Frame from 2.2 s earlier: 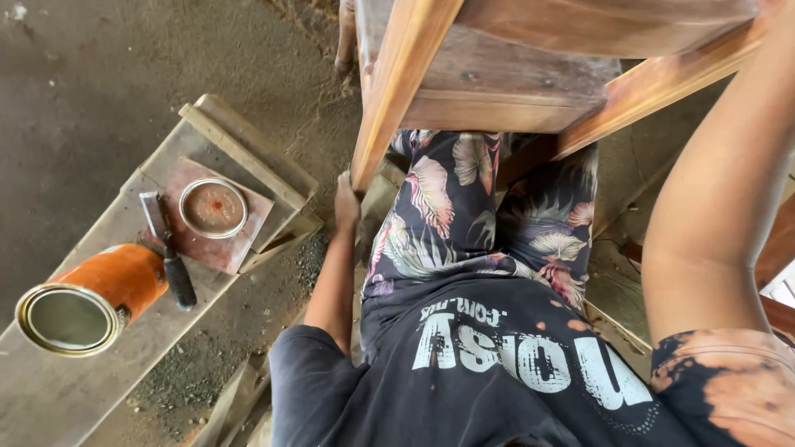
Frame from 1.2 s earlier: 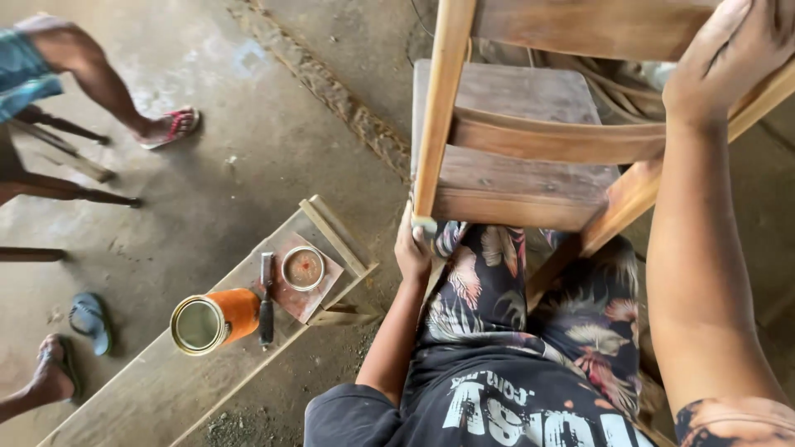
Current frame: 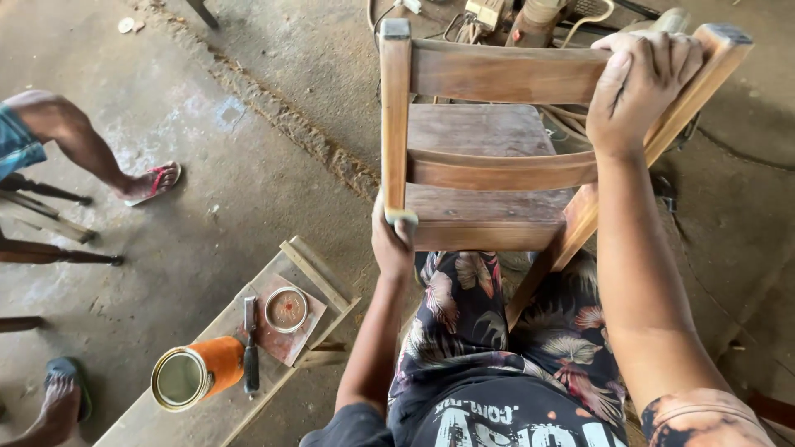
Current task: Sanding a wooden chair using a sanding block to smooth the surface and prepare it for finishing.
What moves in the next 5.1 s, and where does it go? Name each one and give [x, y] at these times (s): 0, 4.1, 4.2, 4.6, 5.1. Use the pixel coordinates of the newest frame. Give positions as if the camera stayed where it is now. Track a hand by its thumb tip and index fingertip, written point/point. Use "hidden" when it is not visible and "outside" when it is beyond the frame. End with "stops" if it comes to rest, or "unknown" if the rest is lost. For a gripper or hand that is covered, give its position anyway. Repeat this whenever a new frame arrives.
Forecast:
wooden chair: [491, 184] hidden [498, 185] [498, 185] [458, 193]
folded sandpaper pad: [400, 217] [435, 215] [451, 201] [476, 227] [466, 217]
left hand: [401, 224]/[379, 196] [421, 210]/[421, 195] [444, 204]/[429, 185] [412, 162]/[369, 131] [403, 253]/[381, 241]

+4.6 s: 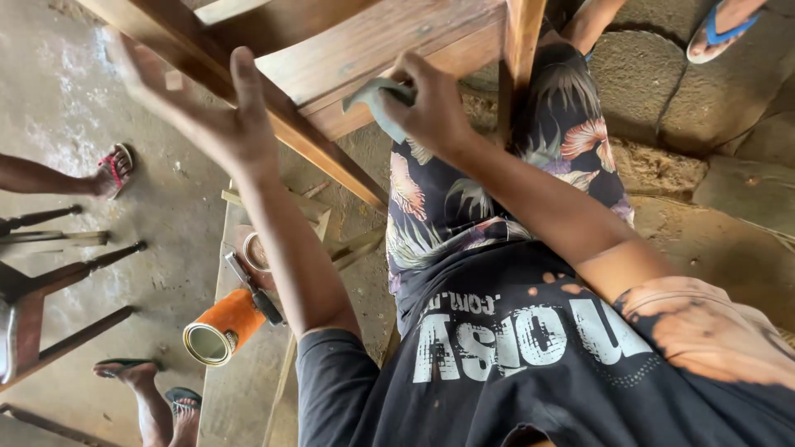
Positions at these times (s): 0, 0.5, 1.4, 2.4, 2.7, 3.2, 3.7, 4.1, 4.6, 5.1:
wooden chair: [360, 37] [371, 41] [351, 44] [347, 6] outside outside outside outside outside outside
folded sandpaper pad: [380, 102] [360, 94] hidden [327, 81] [362, 50] [353, 38] [327, 70] [309, 92] [385, 66] [458, 54]
left hand: [235, 59]/[127, 54] [345, 150]/[310, 150] [239, 68]/[210, 52] [220, 10]/outside [206, 9]/outside [206, 6]/outside [197, 6]/outside [219, 26]/[191, 15] [233, 45]/[205, 34] [246, 63]/[214, 49]
right hand: [379, 94]/[386, 87] [356, 86]/[352, 77] [354, 197]/[355, 170] [314, 84]/[332, 70] [354, 35]/[379, 36] [369, 47]/[358, 32] [385, 54]/[380, 12] [318, 103]/[315, 92] [381, 79]/[386, 58] [426, 70]/[442, 45]

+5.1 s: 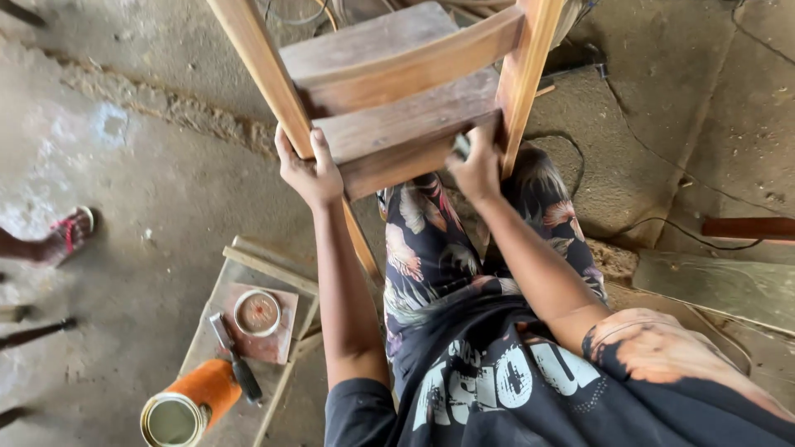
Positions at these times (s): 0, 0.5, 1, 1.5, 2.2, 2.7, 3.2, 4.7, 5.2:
wooden chair: [404, 93] [394, 94] [394, 94] [394, 100] [391, 100] [388, 103] [373, 115] [388, 96] [395, 85]
folded sandpaper pad: [462, 145] [394, 166] [371, 172] [510, 89] [500, 135] [500, 124] [496, 161] [482, 232] [529, 60]
left hand: [310, 129]/[283, 117] [303, 119]/[277, 108] [305, 121]/[281, 111] [304, 117]/[280, 108] [300, 103]/[276, 93] [285, 89]/[290, 90] [275, 86]/[257, 73] [298, 120]/[269, 107] [294, 115]/[285, 115]
right hand: [437, 154]/[450, 138] [385, 172]/[390, 156] [377, 178]/[379, 171] [507, 92]/[516, 93] [498, 137]/[512, 134] [491, 127]/[518, 113] [480, 161]/[510, 144] [492, 211]/[490, 218] [550, 65]/[551, 74]

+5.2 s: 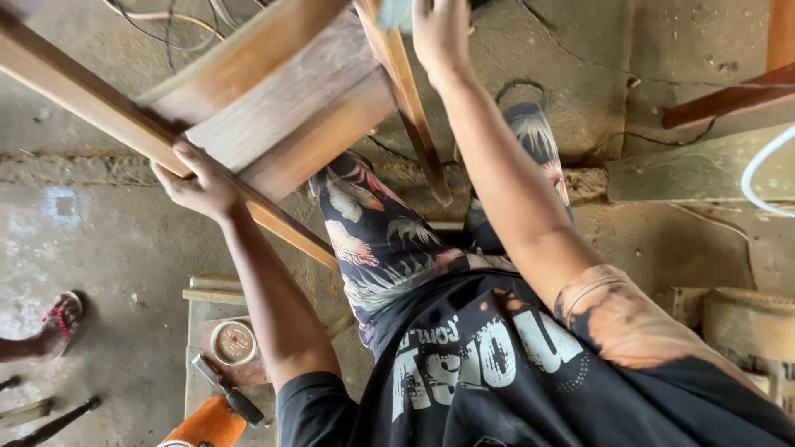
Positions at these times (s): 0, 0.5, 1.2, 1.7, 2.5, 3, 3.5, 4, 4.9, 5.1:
wooden chair: [273, 84] [278, 99] [278, 91] [268, 104] [271, 111] [278, 114] [286, 98] [271, 104] [278, 100] [284, 101]
folded sandpaper pad: [395, 15] outside [398, 91] [330, 25] [272, 85] [271, 86] [250, 102] [350, 32] [223, 130] [189, 142]
left hand: [175, 147]/[173, 149] [196, 168]/[167, 164] [197, 165]/[171, 162] [204, 166]/[175, 165] [207, 167]/[176, 166] [208, 171]/[175, 169] [206, 174]/[175, 170] [203, 173]/[175, 169] [206, 173]/[170, 170] [211, 172]/[174, 171]
right hand: [420, 13]/[421, 22] outside [400, 94]/[382, 72] [334, 67]/[327, 5] [277, 88]/[256, 74] [261, 107]/[250, 89] [237, 140]/[198, 108] [348, 45]/[345, 5] [198, 139]/[232, 136] [176, 152]/[212, 144]

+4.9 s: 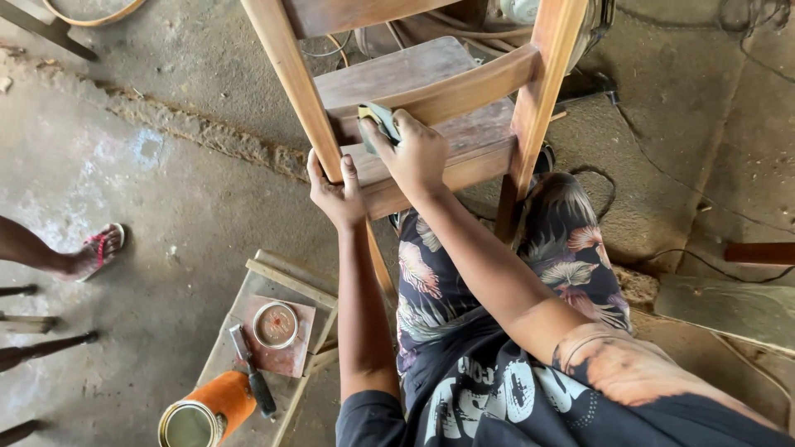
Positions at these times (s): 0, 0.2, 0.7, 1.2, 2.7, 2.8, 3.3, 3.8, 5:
folded sandpaper pad: [379, 122] [346, 122] [361, 120] [358, 114] [527, 65] [511, 68] [520, 66] [524, 68] [429, 106]
right hand: [356, 122]/[383, 129] [333, 127]/[361, 130] [349, 125]/[377, 127] [345, 121]/[370, 97] [514, 82]/[525, 69] [507, 85]/[512, 76] [511, 91]/[515, 75] [507, 99]/[524, 64] [419, 131]/[447, 84]

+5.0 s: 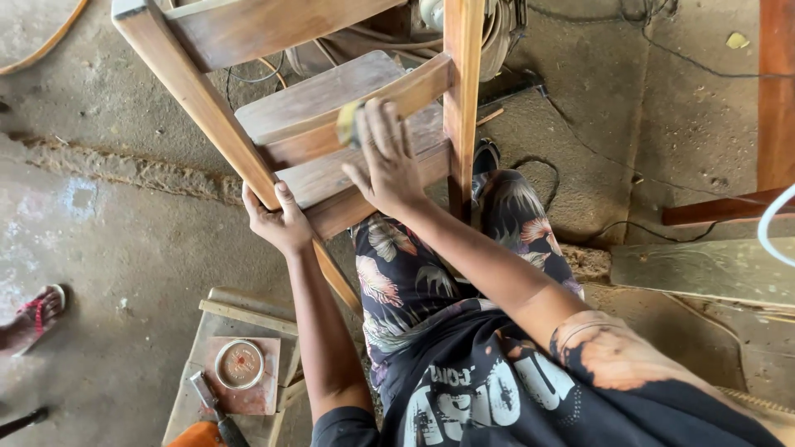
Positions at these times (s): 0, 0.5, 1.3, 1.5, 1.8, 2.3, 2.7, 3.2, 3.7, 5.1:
wooden chair: [348, 139] [353, 138] [362, 137] [362, 134] [370, 128] [373, 115] [375, 115] [377, 131] [397, 128] [378, 148]
folded sandpaper pad: [354, 124] [379, 101] [369, 103] [369, 95] [376, 107] [246, 22] [231, 35] outside [344, 27] outside
left hand: [275, 180]/[248, 174] [276, 184]/[249, 176] [356, 180]/[325, 165] [377, 119]/[357, 72] [350, 123]/[363, 103] [271, 62]/[248, 14] [288, 48]/[225, 33] outside outside [452, 7]/outside
right hand: [349, 149]/[368, 102] [368, 124]/[376, 88] [377, 113]/[371, 92] [395, 130]/[368, 87] outside [439, 28]/outside [441, 26]/outside [453, 43]/[457, 20] [446, 57]/[450, 25] [450, 63]/[456, 21]

